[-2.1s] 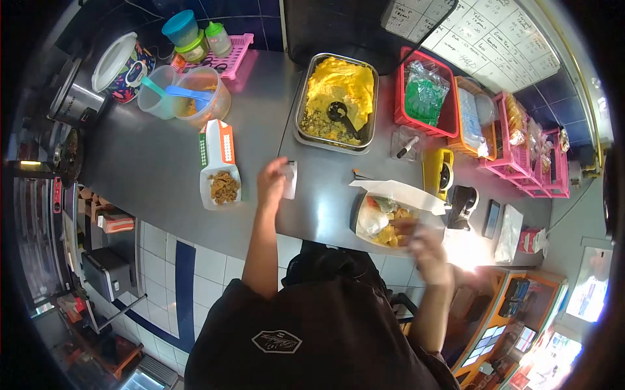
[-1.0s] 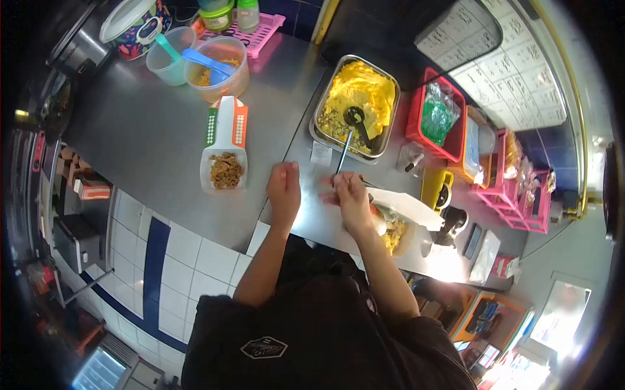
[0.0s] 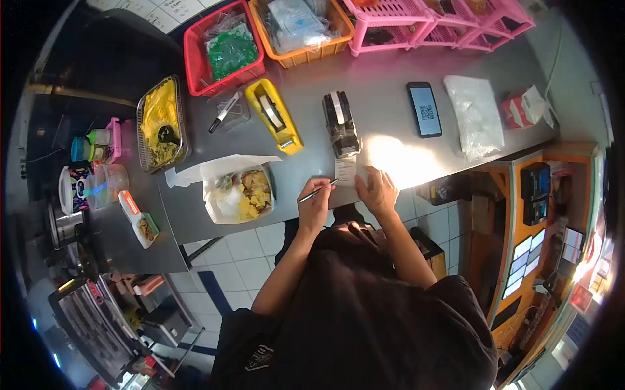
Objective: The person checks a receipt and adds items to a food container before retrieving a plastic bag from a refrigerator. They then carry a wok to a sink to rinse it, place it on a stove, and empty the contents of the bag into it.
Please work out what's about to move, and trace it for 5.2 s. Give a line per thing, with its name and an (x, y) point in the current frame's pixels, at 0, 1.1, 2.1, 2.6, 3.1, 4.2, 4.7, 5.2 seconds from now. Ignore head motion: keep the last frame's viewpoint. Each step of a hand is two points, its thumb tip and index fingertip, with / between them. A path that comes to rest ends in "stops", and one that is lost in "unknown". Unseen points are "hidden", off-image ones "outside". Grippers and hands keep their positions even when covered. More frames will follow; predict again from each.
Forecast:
thin dark pen: (318, 190) (330, 192) (332, 187) (318, 165) stops
red takeaway meal box: (237, 191) (237, 191) (237, 191) (237, 191) (239, 195) (240, 200) (236, 199) (224, 198)
left hand: (328, 182)/(328, 180) (345, 179)/(342, 179) (347, 175)/(344, 175) (267, 173)/(261, 186) (204, 208)/(190, 194) (212, 210)/(203, 190) (224, 223)/(224, 195) (264, 140)/(269, 142)
right hand: (360, 176)/(368, 166) (357, 178)/(359, 168) (359, 179)/(360, 169) (358, 174)/(364, 164) (259, 208)/(247, 183) (246, 199)/(242, 168) (252, 216)/(224, 194) (240, 217)/(230, 190)

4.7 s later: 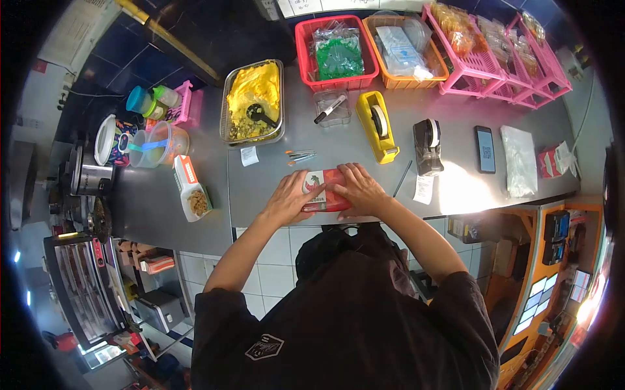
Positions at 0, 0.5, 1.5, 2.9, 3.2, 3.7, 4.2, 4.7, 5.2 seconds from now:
red takeaway meal box: (326, 191) (311, 188) (315, 189) (340, 165) stops
small white, orange and green food box: (192, 191) (192, 191) (192, 191) (251, 185) (252, 190) (260, 198) (275, 196) (376, 200) (459, 241)
left hand: (311, 211)/(327, 181) (384, 141)/(379, 145) (318, 201)/(321, 215) (221, 181)/(211, 177) (220, 186)/(214, 173) (242, 213)/(236, 188) (252, 197)/(255, 172) (394, 212)/(374, 178) (426, 180)/(419, 180)
right hand: (343, 209)/(326, 181) (332, 207)/(328, 180) (334, 206)/(326, 183) (238, 171)/(248, 152) (255, 173)/(246, 156) (265, 209)/(262, 183) (285, 211)/(283, 189) (393, 232)/(389, 219) (479, 238)/(481, 213)

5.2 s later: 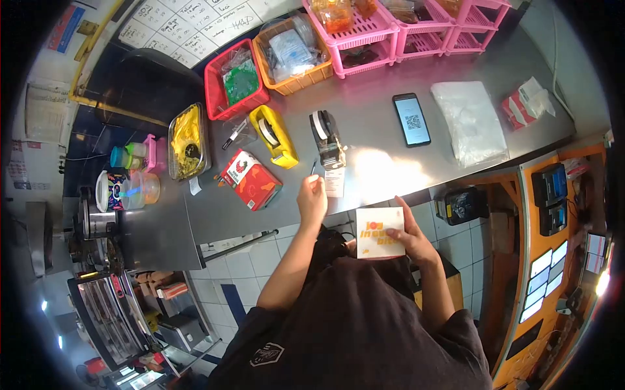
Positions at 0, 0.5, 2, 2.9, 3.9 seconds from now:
small white, orange and green food box: (380, 232) (378, 202) (373, 204) (356, 202) (380, 204)
white printed order receipt: (335, 181) (336, 199) (379, 202) (364, 198) (383, 200)
left hand: (320, 175)/(318, 176) (333, 197)/(335, 198) (320, 143)/(324, 152) (335, 154)/(337, 158) (370, 186)/(354, 176)
right hand: (389, 228)/(397, 196) (388, 196)/(394, 183) (382, 198)/(384, 182) (362, 191)/(356, 174) (387, 199)/(392, 173)

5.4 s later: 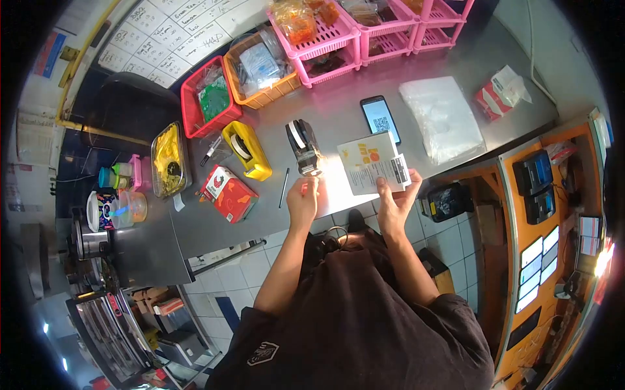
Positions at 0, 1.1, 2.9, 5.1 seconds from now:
small white, orange and green food box: (369, 164) (209, 201) hidden hidden
white printed order receipt: (379, 175) (212, 191) hidden hidden
left hand: (310, 178)/(310, 182) (233, 254)/(235, 254) (251, 383)/(253, 380) outside
right hand: (380, 179)/(403, 168) (207, 187)/(212, 170) (177, 369)/(176, 365) (175, 380)/(176, 380)

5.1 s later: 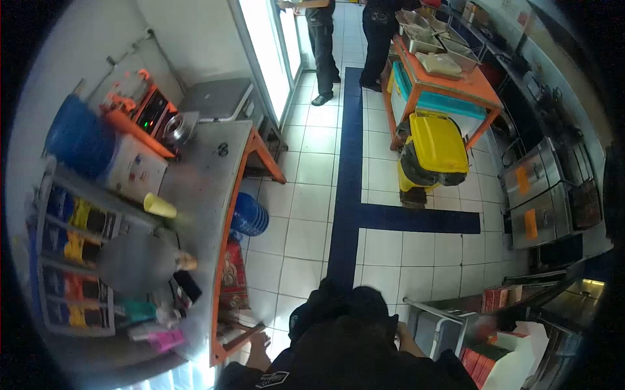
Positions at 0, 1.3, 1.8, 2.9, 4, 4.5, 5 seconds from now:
glass refrigerator door: (266, 58) (266, 58) outside outside outside outside outside
left hand: (262, 326)/(264, 328) (294, 65)/(293, 71) outside (317, 4)/(313, 5) (317, 17)/(314, 19) stops
right hand: (390, 320)/(388, 323) (344, 43)/(336, 51) (326, 18)/(318, 25) outside outside outside outside

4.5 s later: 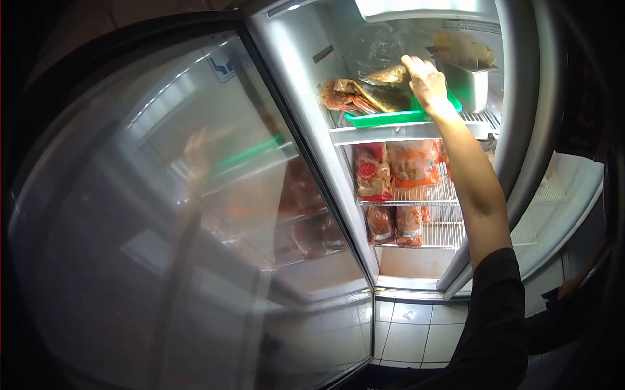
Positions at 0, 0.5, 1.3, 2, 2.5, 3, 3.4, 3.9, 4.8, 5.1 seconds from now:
glass refrigerator door: (200, 214) (208, 212) (237, 253) (400, 201) (412, 254) (302, 362) stops
clear plastic bag of marinated food: (393, 75) (404, 70) (509, 209) outside outside (151, 326) (136, 324) (126, 346) hidden hidden
left hand: (295, 354)/(291, 344) (297, 355)/(291, 344) (323, 373)/(316, 365) (482, 258)/(482, 255) (488, 233)/(489, 225) (210, 377)/(212, 379) (144, 346)/(149, 346) (125, 354)/(128, 351) unknown
right hand: (416, 70)/(407, 61) (429, 66)/(428, 59) (529, 213)/(528, 190) outside outside (145, 324)/(147, 324) (134, 321)/(133, 320) (126, 342)/(123, 343) outside unknown

